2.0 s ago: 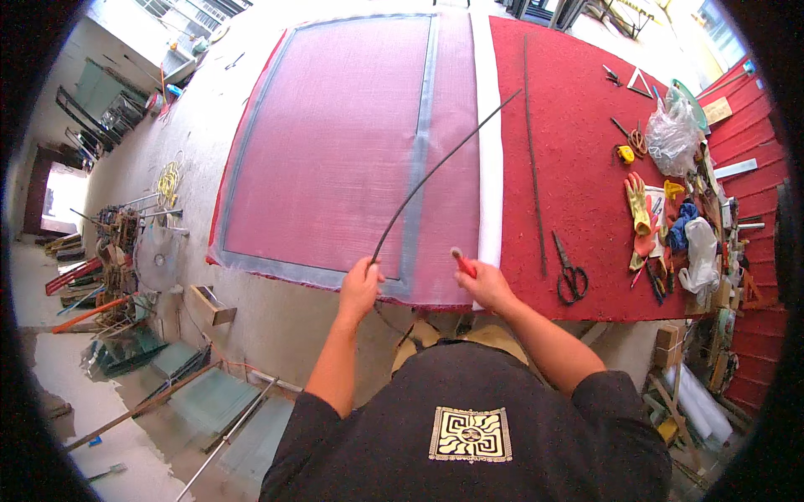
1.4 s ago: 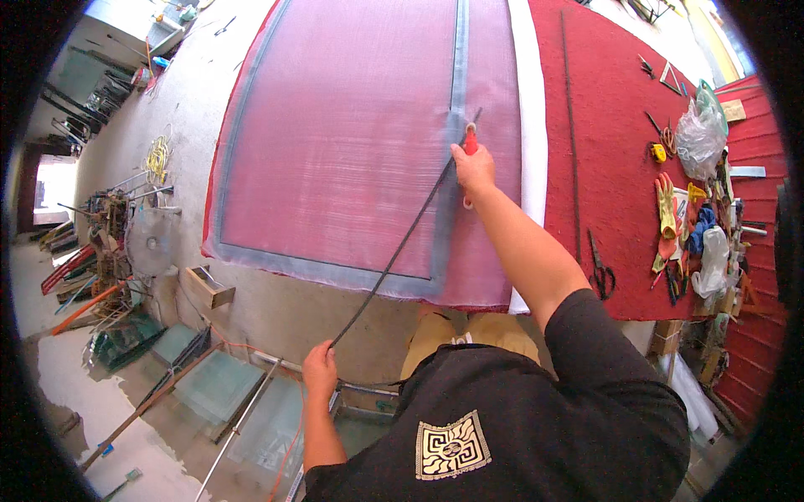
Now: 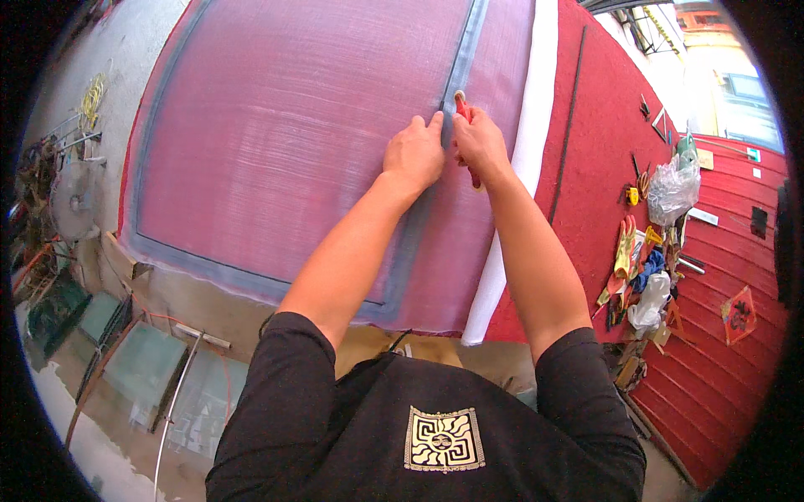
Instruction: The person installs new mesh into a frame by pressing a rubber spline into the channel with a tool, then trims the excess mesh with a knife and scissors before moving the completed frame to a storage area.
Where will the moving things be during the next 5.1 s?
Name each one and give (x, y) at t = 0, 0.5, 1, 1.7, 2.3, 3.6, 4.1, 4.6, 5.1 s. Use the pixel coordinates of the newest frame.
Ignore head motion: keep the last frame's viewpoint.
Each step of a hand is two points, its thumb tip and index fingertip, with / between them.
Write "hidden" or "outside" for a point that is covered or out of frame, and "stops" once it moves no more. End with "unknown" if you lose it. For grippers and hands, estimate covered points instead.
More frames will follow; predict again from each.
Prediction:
black rubber spline cord: (265, 323) (264, 322) (261, 320) (257, 321) (351, 265) (352, 265) (335, 275) (403, 235) (392, 252)
red-handled spline roller: (467, 136) (471, 134) (475, 129) (466, 144) (464, 151) (458, 177) (464, 192) (466, 164) (457, 190)
left hand: (432, 142)/(437, 113) (436, 141)/(439, 114) (443, 128)/(442, 120) (437, 139)/(438, 133) (442, 215)/(439, 181) (466, 214)/(462, 188) (469, 212)/(467, 189) (471, 204)/(473, 187) (463, 219)/(464, 198)
right hand: (458, 116)/(458, 125) (460, 122)/(465, 145) (455, 113)/(461, 131) (454, 138)/(460, 153) (455, 149)/(462, 158) (448, 166)/(457, 169) (449, 177)/(455, 176) (453, 169)/(467, 171) (443, 181)/(452, 180)

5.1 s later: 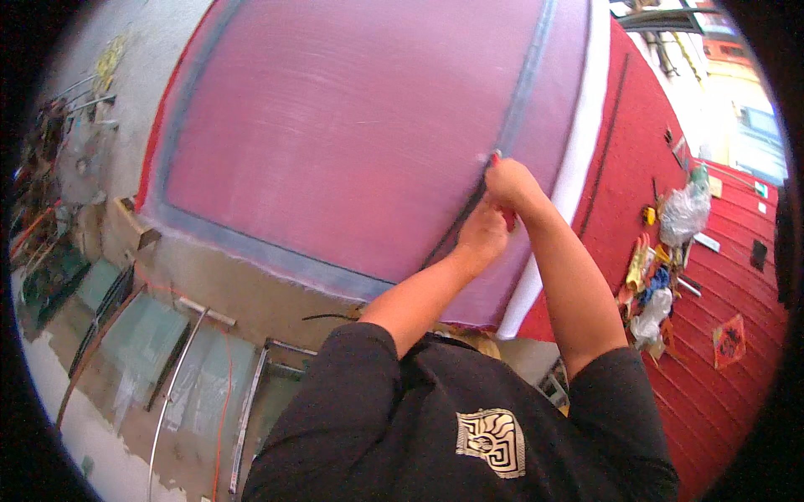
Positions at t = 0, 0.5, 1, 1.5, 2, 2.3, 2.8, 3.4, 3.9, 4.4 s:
black rubber spline cord: (438, 245) (437, 247) (443, 244) (415, 274) (420, 274) (420, 274) (413, 268) (418, 270) (456, 232) (443, 265)
red-handled spline roller: (504, 192) (494, 204) (513, 168) (495, 215) (505, 193) (499, 203) (483, 243) (503, 232) (515, 257) (496, 254)
left hand: (510, 221)/(512, 201) (508, 226)/(509, 206) (510, 229)/(510, 196) (501, 252)/(497, 219) (498, 254)/(501, 222) (496, 256)/(500, 225) (497, 252)/(503, 231) (497, 250)/(506, 225) (443, 273)/(447, 244) (424, 299)/(430, 275)
right hand: (494, 182)/(499, 181) (489, 185)/(492, 190) (502, 152)/(507, 159) (487, 206)/(491, 203) (492, 194)/(499, 200) (488, 197)/(491, 200) (475, 223)/(479, 221) (491, 222)/(495, 228) (507, 239)/(512, 242) (493, 234)/(489, 244)

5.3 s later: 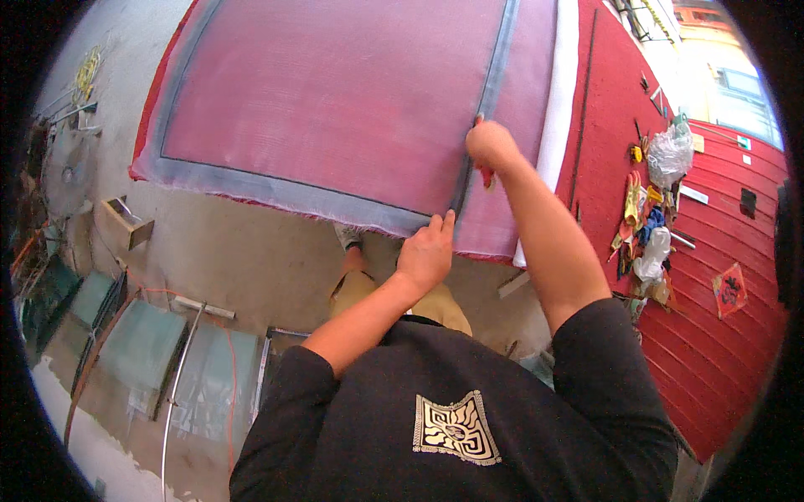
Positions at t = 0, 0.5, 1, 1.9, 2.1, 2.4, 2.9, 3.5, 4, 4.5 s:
red-handled spline roller: (484, 153) (482, 169) (489, 166) (480, 185) (504, 129) (475, 203) (477, 195) (467, 232) stops
left hand: (441, 242)/(447, 213) (443, 249)/(448, 215) (493, 220)/(498, 189) (499, 226)/(489, 193) (498, 230)/(502, 193) (498, 228)/(496, 205) (495, 217)/(500, 203) (456, 290)/(466, 281) (342, 165)/(347, 145) (343, 161)/(342, 140)
right hand: (480, 155)/(482, 158) (477, 168)/(480, 173) (479, 147)/(482, 157) (471, 161)/(477, 168) (496, 138)/(500, 140) (470, 183)/(475, 187) (469, 182)/(472, 187) (462, 208)/(464, 214) (460, 206)/(464, 213) (458, 218)/(464, 219)

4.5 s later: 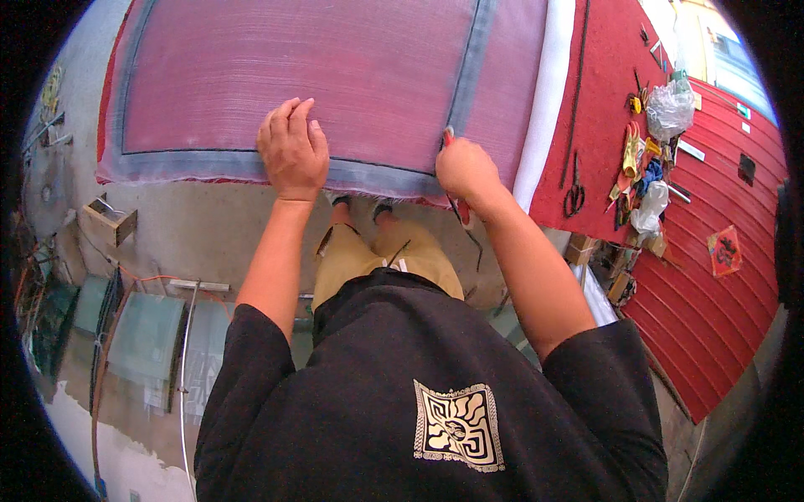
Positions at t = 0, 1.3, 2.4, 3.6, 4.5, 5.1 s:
red-handled spline roller: (457, 178) (455, 209) (466, 164) (473, 116) (468, 133) (484, 50)
left hand: (313, 121)/(309, 99) (312, 120)/(307, 98) (320, 117)/(307, 86) (302, 95)/(280, 60) (307, 117)/(286, 79) (304, 117)/(286, 79)
right hand: (446, 169)/(453, 169) (446, 189)/(452, 195) (454, 147)/(459, 154) (469, 118)/(473, 117) (460, 124)/(460, 131) (475, 51)/(479, 59)

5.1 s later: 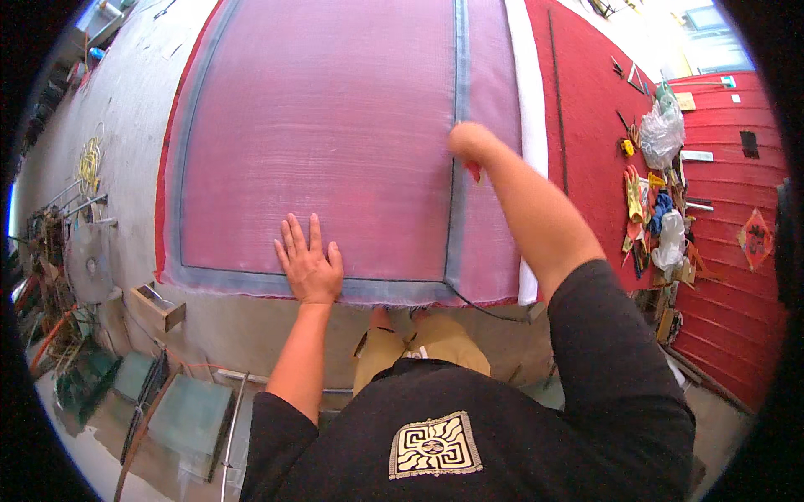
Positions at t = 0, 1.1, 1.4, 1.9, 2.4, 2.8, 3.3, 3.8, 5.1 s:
black rubber spline cord: (451, 287) (451, 287) (451, 287) (451, 287) (524, 318) (512, 355) (501, 376) (493, 382) (494, 381)
red-handled spline roller: (470, 157) (460, 309) (461, 310) (536, 277) (575, 250) stops
black-handled scissors: (582, 256) (582, 256) (582, 256) (582, 256) (583, 246) (583, 249) (523, 275) (501, 279) (500, 281)
left hand: (331, 245)/(311, 214) (330, 239)/(313, 210) (324, 241)/(308, 217) (445, 324)/(443, 316) (445, 277)/(427, 281) (437, 283)/(425, 280) (443, 281)/(431, 283) stops
right hand: (464, 159)/(469, 165) (455, 293)/(460, 292) (455, 299)/(460, 297) (526, 273)/(531, 273) (578, 251)/(582, 244) (582, 265)/(588, 256) (535, 282)/(537, 264) (514, 285)/(516, 264) (514, 285)/(515, 264)

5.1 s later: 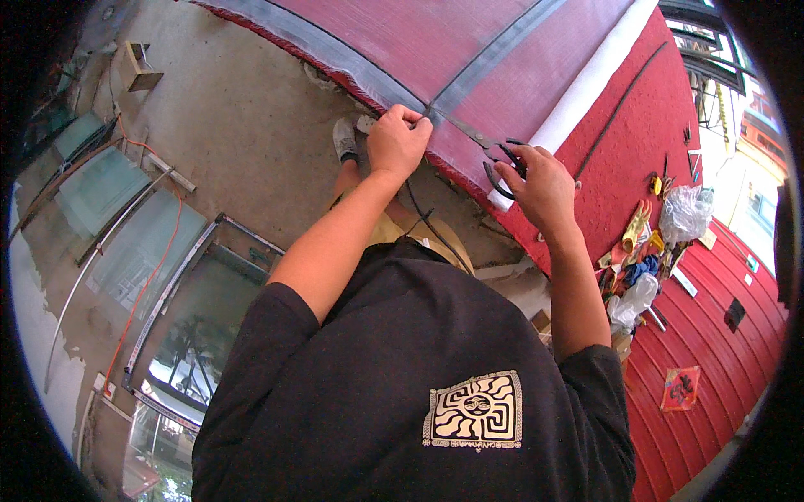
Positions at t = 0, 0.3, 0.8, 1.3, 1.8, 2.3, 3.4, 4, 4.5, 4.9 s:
black rubber spline cord: (426, 221) (426, 221) (427, 219) (441, 219) (429, 217) (438, 215) (442, 213) stops
black-handled scissors: (490, 148) (490, 147) (489, 147) (490, 106) (492, 141) (474, 161) (478, 155) (483, 136) (478, 143) (480, 143)
left hand: (426, 119)/(413, 120) (426, 119)/(413, 120) (426, 117)/(413, 120) (435, 126)/(421, 131) (448, 138)/(450, 145) (458, 126)/(449, 146) (462, 124)/(453, 143) (457, 113)/(462, 135) stops
right hand: (502, 164)/(514, 150) (501, 163)/(512, 149) (498, 165)/(510, 162) (507, 117)/(520, 111) (502, 159)/(518, 159) (478, 174)/(493, 180) (485, 174)/(497, 172) (500, 159)/(511, 157) (488, 170)/(506, 163) (491, 170)/(507, 163)

